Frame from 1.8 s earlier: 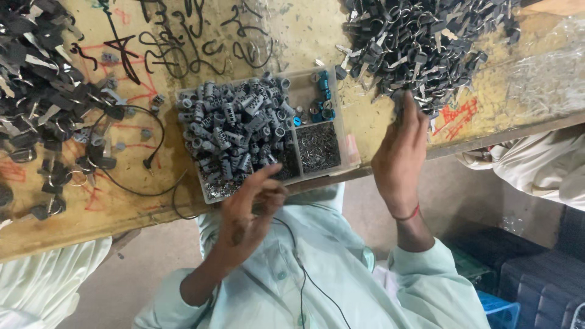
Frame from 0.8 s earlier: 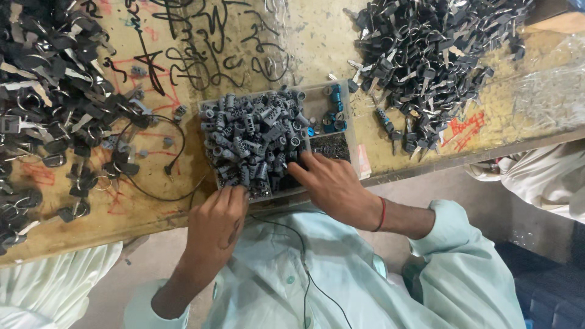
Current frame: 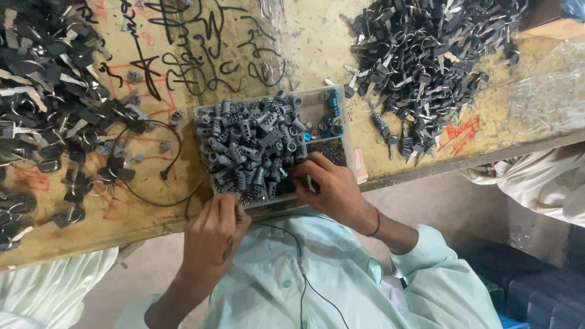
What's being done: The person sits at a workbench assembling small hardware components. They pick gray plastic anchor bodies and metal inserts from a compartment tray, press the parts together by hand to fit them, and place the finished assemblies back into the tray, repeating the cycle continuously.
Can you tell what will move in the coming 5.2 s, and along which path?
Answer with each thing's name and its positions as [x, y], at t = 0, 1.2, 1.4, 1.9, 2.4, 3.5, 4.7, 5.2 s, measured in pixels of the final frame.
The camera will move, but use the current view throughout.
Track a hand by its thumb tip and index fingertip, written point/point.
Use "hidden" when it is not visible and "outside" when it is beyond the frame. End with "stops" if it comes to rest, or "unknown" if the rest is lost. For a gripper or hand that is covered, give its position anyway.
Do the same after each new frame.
small black plastic insert: [300, 180] [282, 200] [284, 203] [288, 201] [281, 209] [294, 205] [310, 220] [304, 201]
tiny silver metal plate: [237, 196] [278, 200] [280, 203] [286, 202] hidden hidden hidden hidden
left hand: [241, 210]/[233, 209] [274, 208]/[273, 199] [275, 206]/[276, 198] [279, 208]/[280, 195] [284, 208]/[285, 206] [289, 211]/[291, 204] [307, 225]/[308, 221] [299, 205]/[295, 206]
right hand: [297, 184]/[296, 174] [292, 212]/[291, 209] [292, 208]/[290, 207] [293, 210]/[294, 199] [323, 180]/[327, 171] [301, 214]/[305, 203] [313, 165]/[315, 156] [317, 197]/[306, 190]

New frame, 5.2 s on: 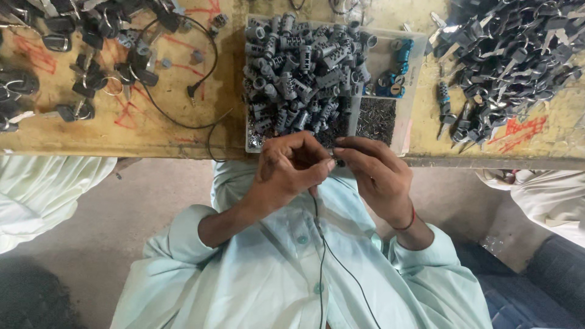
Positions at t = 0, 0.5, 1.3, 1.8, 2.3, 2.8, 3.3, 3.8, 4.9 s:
gray lock cylinder with black keys: [445, 105] [445, 105] [445, 105] [445, 105] [445, 105] [440, 103] [361, 147] [343, 161] hidden
small black plastic insert: [335, 161] [335, 156] [338, 146] [333, 148] hidden hidden hidden hidden hidden
blue metal lock cap: hidden hidden [391, 92] [334, 154] [336, 171] [334, 161] [342, 168] hidden hidden
left hand: [330, 163]/[325, 163] [334, 163]/[327, 161] [330, 162]/[339, 151] [318, 170]/[329, 157] [324, 172]/[337, 158] [329, 165]/[340, 152] [330, 171]/[344, 153] [327, 178]/[334, 160] [247, 153]/[252, 135]
right hand: [349, 160]/[343, 150] [357, 162]/[343, 153] [388, 106]/[380, 100] [341, 152]/[343, 152] [384, 147]/[379, 131] [442, 121]/[457, 115] [352, 165]/[375, 156] [339, 184]/[347, 163] [340, 147]/[334, 129]

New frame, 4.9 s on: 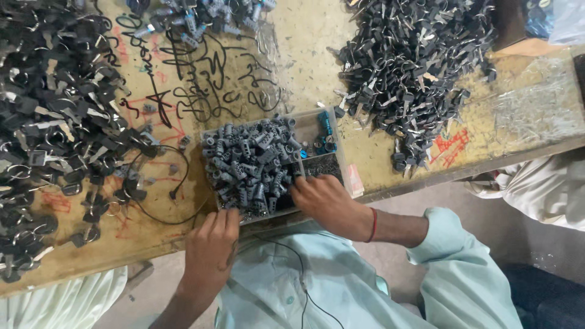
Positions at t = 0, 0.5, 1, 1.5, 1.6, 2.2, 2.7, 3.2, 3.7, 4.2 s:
small black plastic insert: hidden hidden hidden hidden [298, 194] [303, 187] [293, 228] [297, 232] [301, 239] [293, 244]
tiny silver metal plate: hidden hidden hidden [236, 222] [243, 220] [240, 210] [290, 230] [295, 235] [299, 240] hidden
left hand: [233, 234]/[233, 218] [238, 221]/[233, 220] [241, 228]/[237, 223] [237, 225]/[235, 217] [239, 224]/[237, 216] [239, 215]/[238, 211] [286, 235]/[283, 225] [290, 242]/[292, 235] stops
right hand: [311, 206]/[300, 192] [309, 205]/[299, 190] [294, 203]/[298, 194] [299, 203]/[296, 193] [299, 201]/[299, 192] [300, 196]/[300, 194] [299, 234]/[299, 231] [301, 238]/[301, 232] [304, 242]/[304, 236] [301, 241]/[301, 216]

